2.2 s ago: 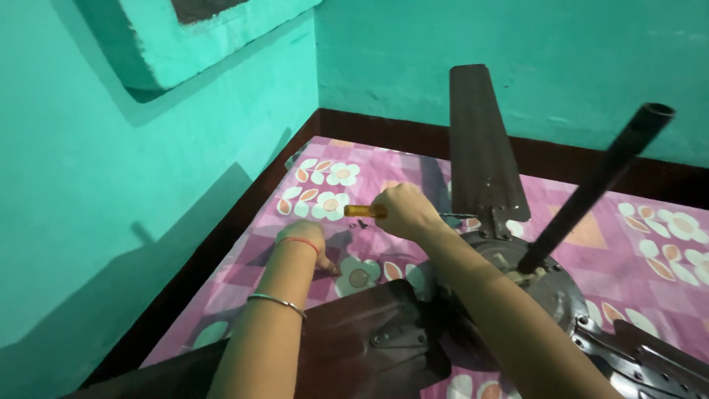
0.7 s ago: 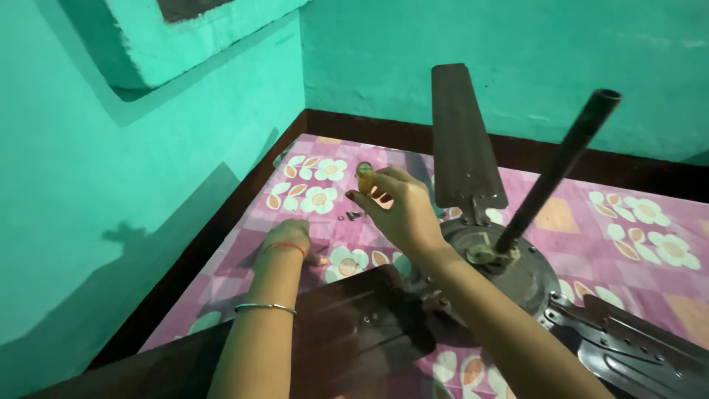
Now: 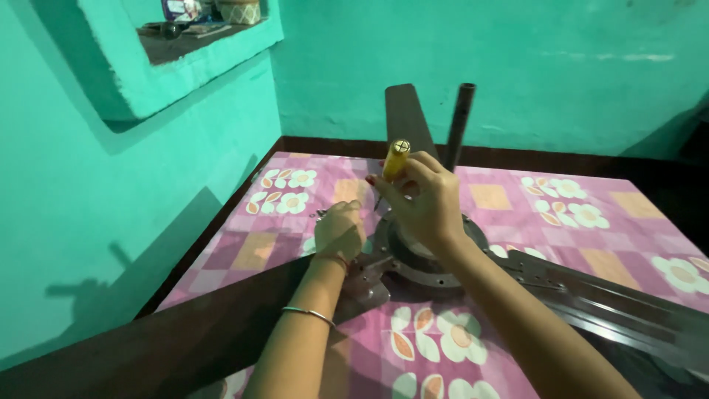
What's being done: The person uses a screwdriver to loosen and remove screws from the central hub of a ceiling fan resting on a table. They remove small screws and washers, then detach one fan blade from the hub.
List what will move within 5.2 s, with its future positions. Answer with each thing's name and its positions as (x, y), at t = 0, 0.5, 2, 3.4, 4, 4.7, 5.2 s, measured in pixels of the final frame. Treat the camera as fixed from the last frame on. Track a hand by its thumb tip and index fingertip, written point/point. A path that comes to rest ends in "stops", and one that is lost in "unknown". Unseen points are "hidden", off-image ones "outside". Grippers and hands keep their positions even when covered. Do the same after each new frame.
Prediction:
yellow-handled screwdriver: (391, 172) (507, 187) (530, 179) (523, 178) (526, 179) (516, 176) (517, 177)
brown ceiling fan with downrod: (427, 253) (427, 253) (437, 241) stops
left hand: (354, 221)/(358, 213) (425, 229)/(414, 207) (454, 232)/(418, 200) (453, 227)/(440, 213) stops
right hand: (372, 180)/(389, 174) (485, 191)/(497, 184) (505, 177)/(567, 119) (505, 186)/(559, 121) (510, 187)/(558, 124) (502, 174)/(540, 119) (494, 173)/(537, 120)

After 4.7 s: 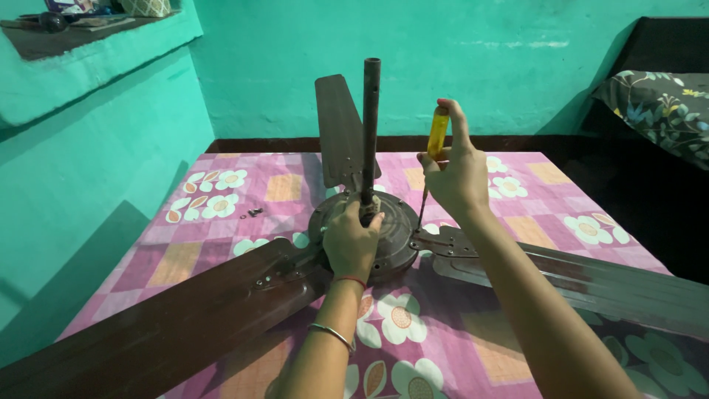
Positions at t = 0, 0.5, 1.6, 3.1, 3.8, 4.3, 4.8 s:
yellow-handled screwdriver: (433, 157) (434, 158) (431, 158) (447, 160) (444, 160) (437, 161) (449, 166)
left hand: (381, 215)/(367, 200) (381, 215)/(367, 202) (380, 215)/(366, 201) (381, 217)/(361, 202) (379, 218)/(364, 202) (380, 218)/(366, 206) (426, 269)/(374, 198)
right hand: (421, 157)/(447, 100) (413, 157)/(445, 101) (411, 150)/(441, 100) (441, 156)/(478, 95) (431, 153)/(465, 105) (423, 153)/(456, 99) (441, 161)/(477, 112)

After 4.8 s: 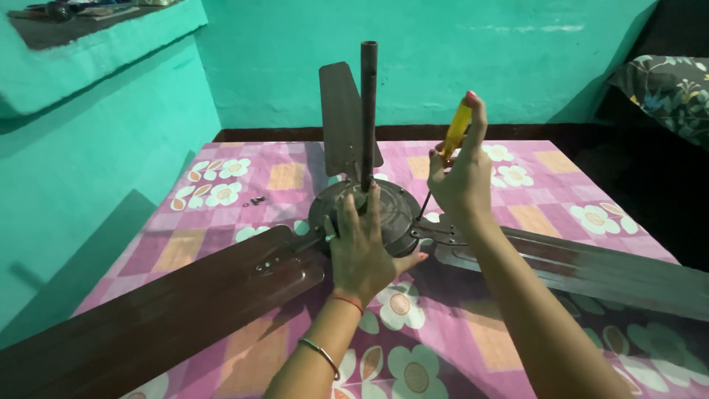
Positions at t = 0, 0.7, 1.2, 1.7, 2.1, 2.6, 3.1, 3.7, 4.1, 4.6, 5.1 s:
yellow-handled screwdriver: (446, 153) (444, 154) (422, 147) (418, 145) (426, 140) (428, 142) (440, 142) (434, 139) (428, 138) (433, 139) (439, 140)
brown metal fan blade: (576, 266) (576, 266) (576, 266) (588, 228) (555, 188) (565, 186) (573, 195) (579, 197) stops
left hand: (424, 258)/(370, 186) (434, 208)/(407, 159) (431, 135)/(428, 97) (425, 140)/(420, 91) (429, 133)/(436, 78) (441, 138)/(442, 88) (449, 132)/(458, 83) (446, 134)/(451, 83) (445, 134)/(440, 82) (443, 132)/(447, 82) (453, 134)/(457, 81)
right hand: (438, 149)/(475, 97) (429, 164)/(479, 113) (468, 192)/(503, 164) (553, 231)/(560, 243) (477, 218)/(469, 213) (461, 223)/(448, 222) (492, 218)/(482, 217) (488, 222)/(482, 220) stops

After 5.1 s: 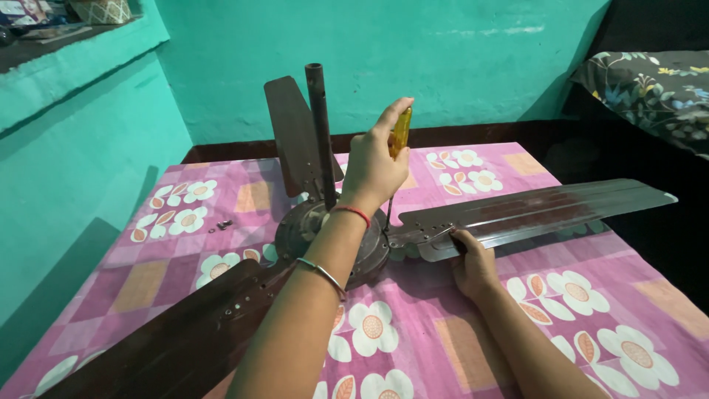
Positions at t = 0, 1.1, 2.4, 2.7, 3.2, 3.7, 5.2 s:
yellow-handled screwdriver: (397, 153) (390, 155) (386, 153) (388, 153) (389, 154) (380, 154) (390, 154)
left hand: (411, 146)/(409, 93) (404, 146)/(398, 96) (401, 149)/(388, 96) (403, 144)/(394, 93) (404, 145)/(396, 97) (394, 146)/(381, 94) (399, 151)/(391, 96)

